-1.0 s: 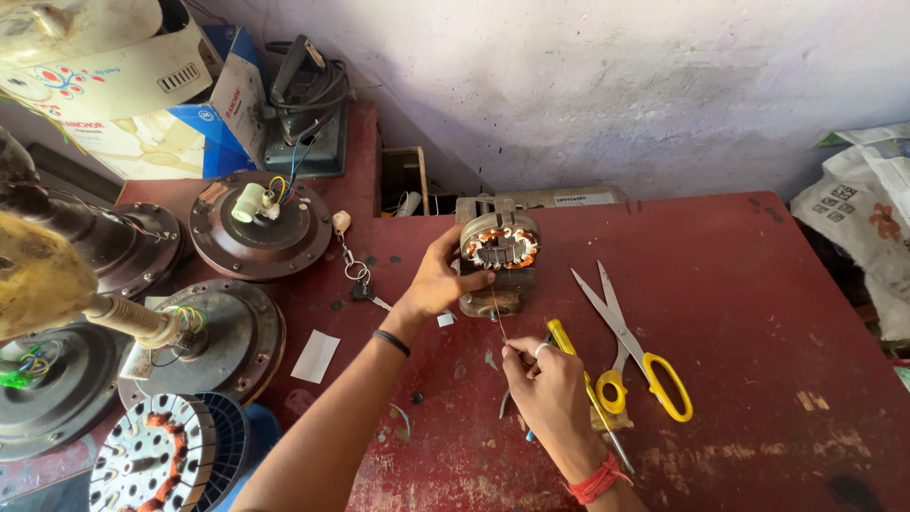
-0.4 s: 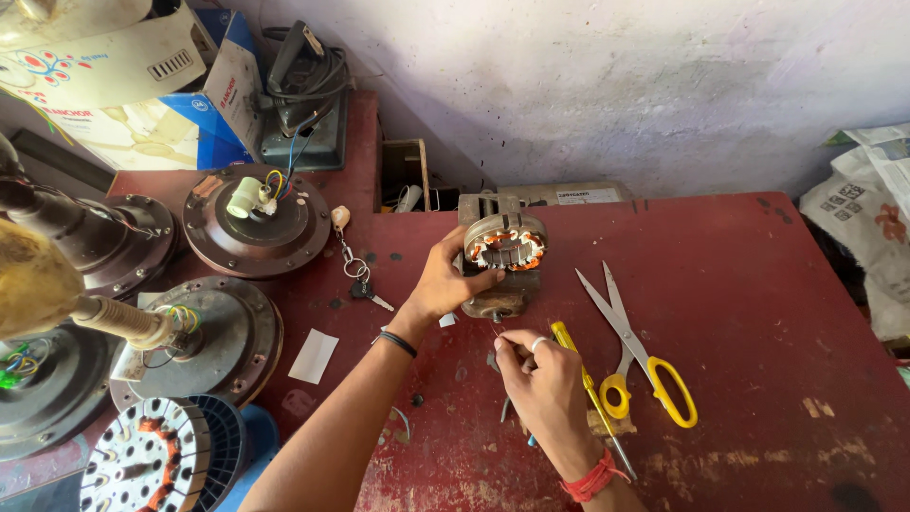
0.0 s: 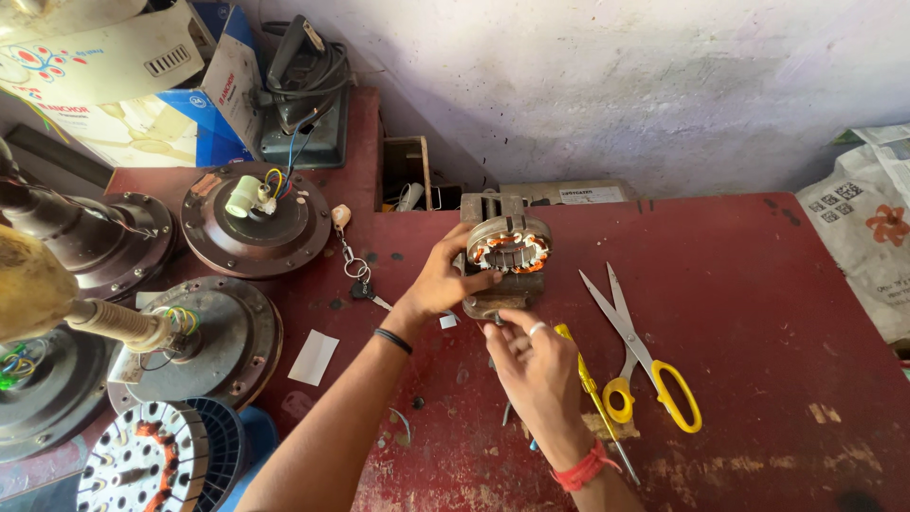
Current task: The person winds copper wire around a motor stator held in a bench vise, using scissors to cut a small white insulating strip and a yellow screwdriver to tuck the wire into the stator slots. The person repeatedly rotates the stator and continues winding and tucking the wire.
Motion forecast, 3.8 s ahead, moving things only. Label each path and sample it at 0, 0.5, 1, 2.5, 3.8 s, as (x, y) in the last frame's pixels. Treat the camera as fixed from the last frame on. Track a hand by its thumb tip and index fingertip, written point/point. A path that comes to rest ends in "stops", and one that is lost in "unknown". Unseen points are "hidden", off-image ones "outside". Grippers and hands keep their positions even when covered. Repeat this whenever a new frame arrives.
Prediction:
thin copper wire: (498, 310) (491, 277) (498, 277) (502, 295) hidden
left hand: (499, 279)/(505, 237) (478, 219)/(493, 233) (460, 237)/(489, 239) (509, 279)/(500, 249) (508, 272)/(497, 245)
right hand: (491, 331)/(501, 315) (484, 289)/(489, 276) (499, 285)/(503, 275) (505, 310)/(505, 301) (521, 325)/(540, 305)

